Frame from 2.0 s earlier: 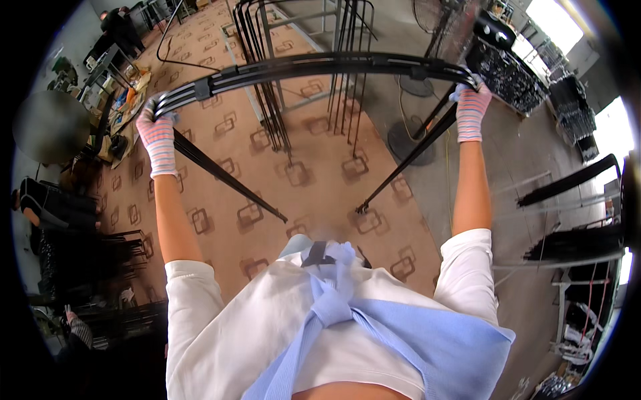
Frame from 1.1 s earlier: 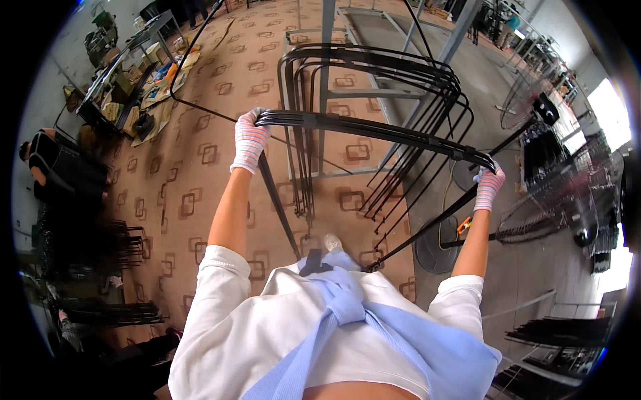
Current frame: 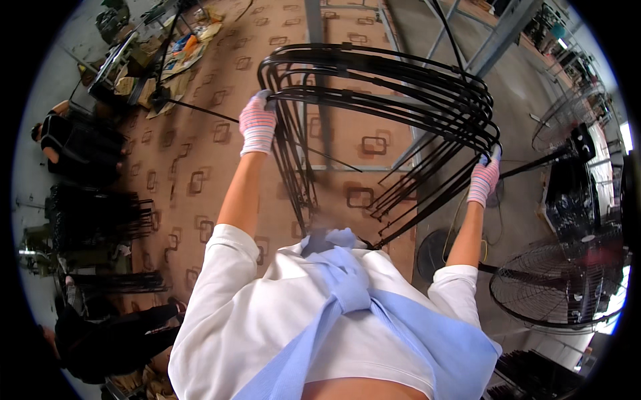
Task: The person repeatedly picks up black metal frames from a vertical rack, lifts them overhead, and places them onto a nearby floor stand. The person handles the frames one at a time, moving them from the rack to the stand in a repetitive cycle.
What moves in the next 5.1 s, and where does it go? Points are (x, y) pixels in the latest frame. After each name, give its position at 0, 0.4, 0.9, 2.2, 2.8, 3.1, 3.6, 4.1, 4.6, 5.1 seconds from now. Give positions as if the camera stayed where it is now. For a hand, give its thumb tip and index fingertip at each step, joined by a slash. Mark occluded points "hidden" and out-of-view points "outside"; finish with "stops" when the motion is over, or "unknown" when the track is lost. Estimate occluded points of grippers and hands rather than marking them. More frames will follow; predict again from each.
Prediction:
black U-shaped metal frame with clips: (386, 112) (366, 173) (342, 211) (213, 375) outside outside outside outside outside outside
left hand: (266, 105)/(265, 93) (235, 150)/(240, 153) (207, 214)/(217, 210) outside outside outside outside outside unknown
right hand: (485, 155)/(497, 145) (474, 194)/(464, 194) (459, 221)/(449, 226) (262, 340)/(262, 327) (140, 378)/(141, 375) (147, 399)/outside unknown

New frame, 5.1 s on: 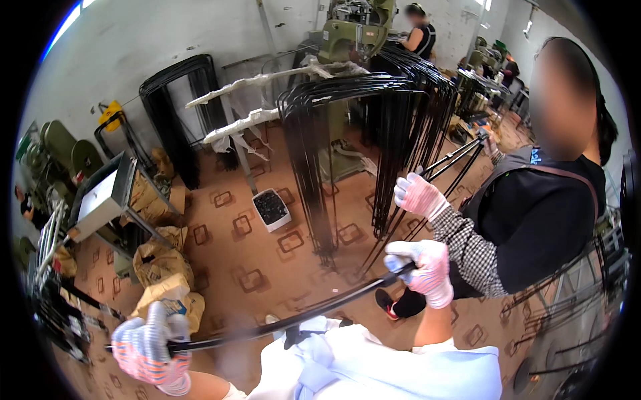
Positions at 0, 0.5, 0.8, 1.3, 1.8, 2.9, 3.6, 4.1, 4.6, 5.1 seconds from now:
black U-shaped metal frame with clips: (295, 320) (259, 222) (258, 188) (244, 160) stops
black U-shaped metal frame with clips: hidden hidden hidden hidden hidden (375, 104) (416, 127) (440, 118) (467, 162) (286, 176)
left hand: (168, 316)/(151, 306) (215, 208)/(217, 194) (224, 174)/(229, 166) (297, 127)/(306, 115) (308, 129)/(315, 117) (316, 119)/(331, 116) (311, 120)/(321, 115) (303, 165)/(310, 169) (244, 194)/(250, 196) (249, 189)/(263, 184)
right hand: (391, 258)/(394, 250) (360, 263)/(364, 252) (319, 247)/(325, 241) (276, 192)/(283, 201) (350, 122)/(348, 121) (344, 113)/(347, 112) (405, 125)/(402, 128) (437, 126)/(433, 128) (481, 173)/(474, 192) (308, 212)/(311, 220)

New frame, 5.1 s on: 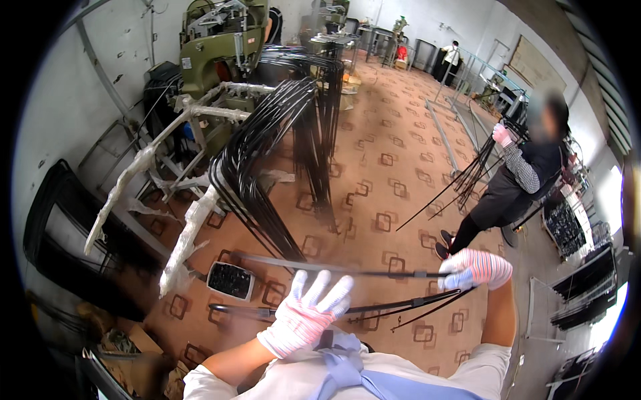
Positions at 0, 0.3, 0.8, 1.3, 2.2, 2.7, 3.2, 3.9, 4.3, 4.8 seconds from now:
black U-shaped metal frame with clips: (351, 311) (356, 344) (407, 354) (417, 369) (481, 357) (442, 349) (450, 367) (433, 363) (442, 348) (455, 346)
black U-shaped metal frame with clips: (356, 273) (358, 325) (401, 329) (415, 337) (455, 346) (429, 338) (409, 324) (438, 277) (439, 274) (445, 326)
left hand: (328, 316)/(345, 301) (364, 332)/(368, 302) (412, 340)/(416, 331) (448, 351)/(454, 354) (430, 345)/(439, 343) (441, 349)/(452, 338) outside/(400, 397) (361, 398)/(361, 358) (339, 347)/(370, 316) (330, 313)/(365, 291)
right hand: (446, 285)/(446, 287) (461, 314)/(453, 309) (491, 306)/(478, 304) (510, 316)/(506, 311) (506, 325)/(512, 313) (500, 306)/(509, 301) (498, 307)/(496, 304) (504, 299)/(503, 296) (511, 315)/(508, 309) (507, 342)/(504, 334)

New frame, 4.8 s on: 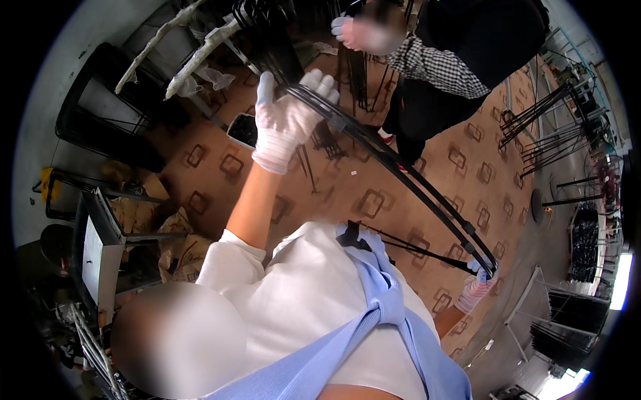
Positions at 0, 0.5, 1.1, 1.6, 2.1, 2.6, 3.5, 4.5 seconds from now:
black U-shaped metal frame with clips: (401, 177) (381, 152) (344, 161) (355, 166) (369, 166) (369, 167) (376, 168) (378, 155)
black U-shaped metal frame with clips: (406, 165) (380, 138) (343, 149) (355, 155) (371, 159) (374, 155) (382, 155) (382, 150)
left hand: (266, 76)/(313, 74) (238, 89)/(261, 68) (204, 120)/(216, 102) (214, 114)/(227, 94) (199, 110)/(197, 111) (200, 108)/(198, 109) (198, 110)/(200, 97) (220, 108)/(220, 104)
right hand: (486, 269)/(486, 258) (504, 234)/(505, 218) (473, 197)/(474, 183) (478, 208)/(480, 195) (468, 190)/(464, 193) (471, 192)/(473, 188) (489, 200)/(492, 194) (476, 187)/(480, 181)

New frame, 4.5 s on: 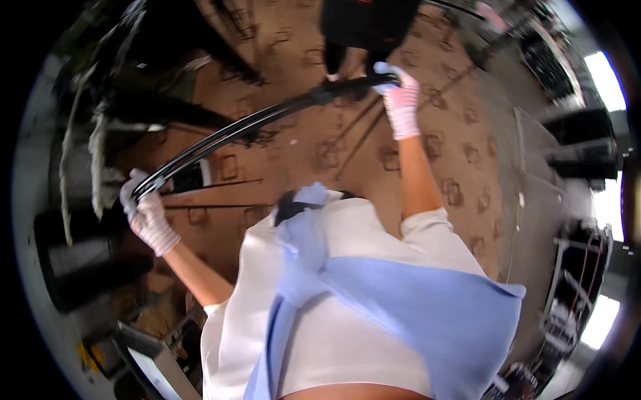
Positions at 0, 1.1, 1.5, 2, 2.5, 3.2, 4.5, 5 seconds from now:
black U-shaped metal frame with clips: (260, 122) (257, 138) (254, 144) (262, 149) (272, 143) (245, 153) (243, 60) outside
black U-shaped metal frame with clips: (260, 115) (251, 133) (246, 136) (255, 140) (269, 133) (232, 147) (230, 44) outside
left hand: (127, 188)/(125, 186) (121, 194)/(127, 208) (115, 190)/(120, 209) (118, 208)/(120, 213) (120, 201)/(117, 199) (121, 204)/(124, 206) (86, 168)/(102, 148) outside
right hand: (385, 78)/(384, 70) (396, 78)/(394, 77) (413, 83)/(409, 79) (404, 88)/(401, 81) (393, 84)/(392, 84) (404, 89)/(403, 80) outside/(398, 7) outside

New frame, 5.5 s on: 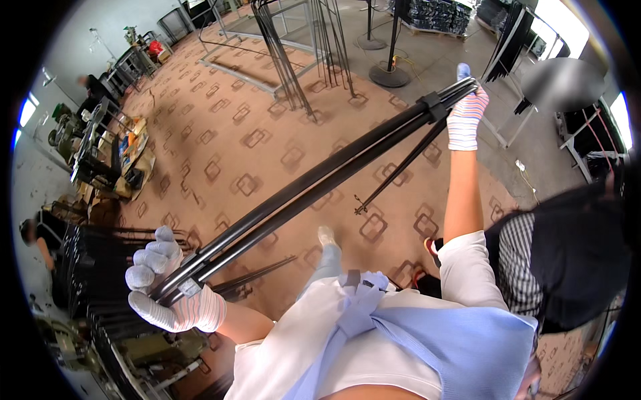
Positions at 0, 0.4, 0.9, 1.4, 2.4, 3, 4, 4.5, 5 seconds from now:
black U-shaped metal frame with clips: (320, 192) (317, 32) outside outside (294, 1) outside hidden hidden hidden
black U-shaped metal frame with clips: (312, 177) (313, 19) outside outside outside outside hidden hidden hidden
left hand: (132, 298)/(148, 277) (204, 51)/(231, 43) outside/(276, 0) outside (261, 6)/(265, 8) (268, 13)/(270, 15) unknown
right hand: (463, 69)/(458, 73) (469, 49)/(467, 45) outside outside outside/(335, 0) (330, 5)/(334, 5) outside outside (177, 205)/(185, 212)

